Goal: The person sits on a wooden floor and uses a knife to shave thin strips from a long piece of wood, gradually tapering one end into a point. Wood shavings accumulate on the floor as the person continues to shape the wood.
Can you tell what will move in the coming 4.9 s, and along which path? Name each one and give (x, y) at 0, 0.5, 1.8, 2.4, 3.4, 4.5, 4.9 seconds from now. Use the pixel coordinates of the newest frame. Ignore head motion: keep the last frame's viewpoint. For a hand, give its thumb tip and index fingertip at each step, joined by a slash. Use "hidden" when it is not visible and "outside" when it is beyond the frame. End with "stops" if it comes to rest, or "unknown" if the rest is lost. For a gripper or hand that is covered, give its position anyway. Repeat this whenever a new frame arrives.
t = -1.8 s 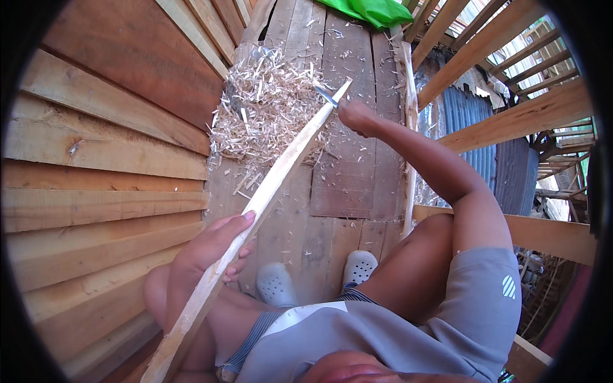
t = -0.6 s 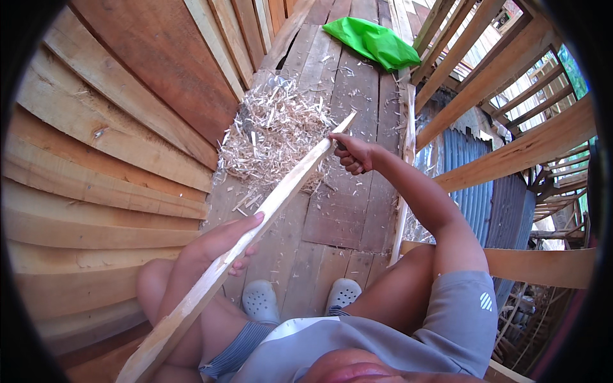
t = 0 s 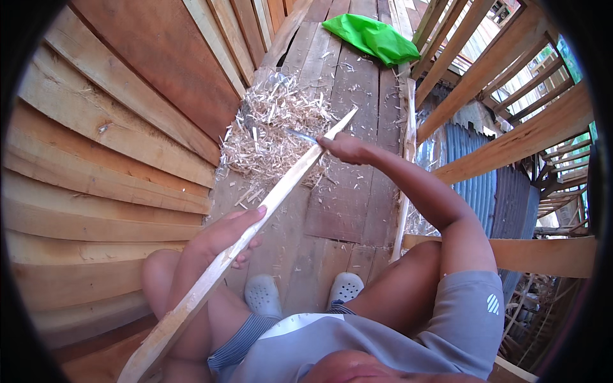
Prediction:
long tapered piece of wood: (241, 239) (235, 242) (244, 251) (255, 250) (243, 250) (233, 249) (239, 243)
metal knife: (310, 140) (323, 133) (311, 151) (342, 137) (346, 136) (329, 135) (335, 137)
left hand: (267, 208)/(268, 224) (260, 211)/(261, 228) (270, 220)/(274, 221) (284, 216)/(287, 212) (282, 206)/(285, 208) (269, 195)/(279, 207) (277, 199)/(281, 204)
right hand: (327, 136)/(339, 152) (327, 134)/(343, 156) (325, 142)/(343, 163) (344, 142)/(352, 145) (352, 143)/(361, 160) (346, 142)/(349, 158) (339, 136)/(356, 155)

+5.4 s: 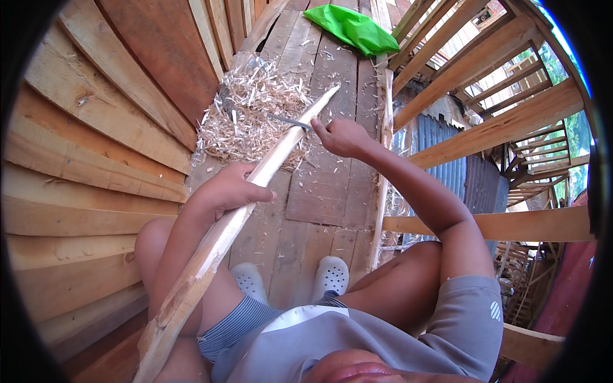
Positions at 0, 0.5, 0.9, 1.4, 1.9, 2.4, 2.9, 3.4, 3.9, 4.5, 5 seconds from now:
long tapered piece of wood: (232, 222) (240, 226) (237, 225) (246, 220) (228, 230) (225, 236) (229, 227) (229, 235) (225, 235) (222, 229) (223, 231)
metal knife: (301, 124) (334, 112) (331, 110) (307, 131) (296, 136) (278, 143) (296, 128) (302, 123) (275, 140) (314, 107) (331, 95)
left hand: (274, 197)/(268, 183) (272, 203)/(271, 186) (274, 203)/(274, 192) (277, 209)/(276, 194) (269, 172)/(287, 179) (266, 175)/(288, 182) (271, 166)/(293, 176) (273, 169)/(292, 178) (266, 172)/(286, 181) (269, 165)/(285, 174) (270, 174)/(281, 183)
right hand: (314, 132)/(327, 141) (344, 126)/(349, 128) (352, 119)/(358, 127) (328, 134)/(336, 134) (315, 136)/(320, 141) (308, 140)/(318, 140) (314, 136)/(321, 134) (315, 132)/(321, 131) (311, 132)/(315, 136) (340, 113)/(348, 122) (336, 103)/(340, 116)

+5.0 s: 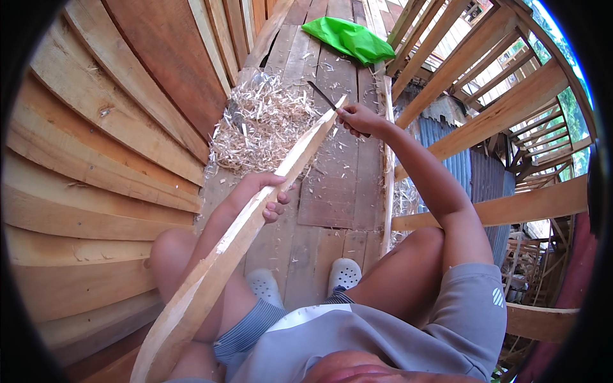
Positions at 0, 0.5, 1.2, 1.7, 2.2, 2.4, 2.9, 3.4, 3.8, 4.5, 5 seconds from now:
long tapered piece of wood: (239, 233) (241, 234) (238, 235) (239, 229) (237, 228) (239, 223) (243, 218) (243, 221) (245, 227) (236, 241) (224, 212)
metal knife: (331, 104) (320, 128) (311, 122) (319, 116) (319, 122) (325, 119) (317, 129) (303, 132) (304, 140) (328, 100) (317, 125)
left hand: (282, 177)/(292, 186) (281, 167)/(295, 180) (278, 160)/(293, 180) (277, 159)/(292, 177) (273, 166)/(287, 185) (275, 159)/(289, 179) (278, 155)/(291, 177) (273, 156)/(289, 180) (274, 159)/(290, 180) (283, 162)/(298, 184) (274, 137)/(294, 153)
right hand: (337, 111)/(342, 123) (327, 123)/(336, 134) (315, 132)/(321, 139) (325, 118)/(340, 134) (327, 126)/(342, 142) (330, 121)/(341, 135) (325, 124)/(330, 143) (319, 131)/(327, 147) (324, 142)/(327, 140) (337, 95)/(351, 115) (330, 118)/(342, 138)

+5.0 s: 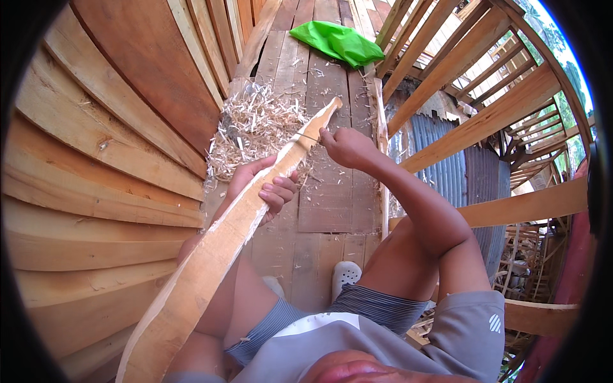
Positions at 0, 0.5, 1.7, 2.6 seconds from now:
long tapered piece of wood: (230, 233) (236, 227) (246, 243) (243, 240)
metal knife: (311, 138) (283, 157) (313, 140) (282, 165)
left hand: (271, 157)/(292, 172) (261, 176)/(282, 193) (261, 189)/(283, 210) (262, 187)/(282, 204)
right hand: (324, 131)/(337, 149) (308, 155)/(318, 164) (311, 142)/(325, 154) (305, 147)/(320, 161)

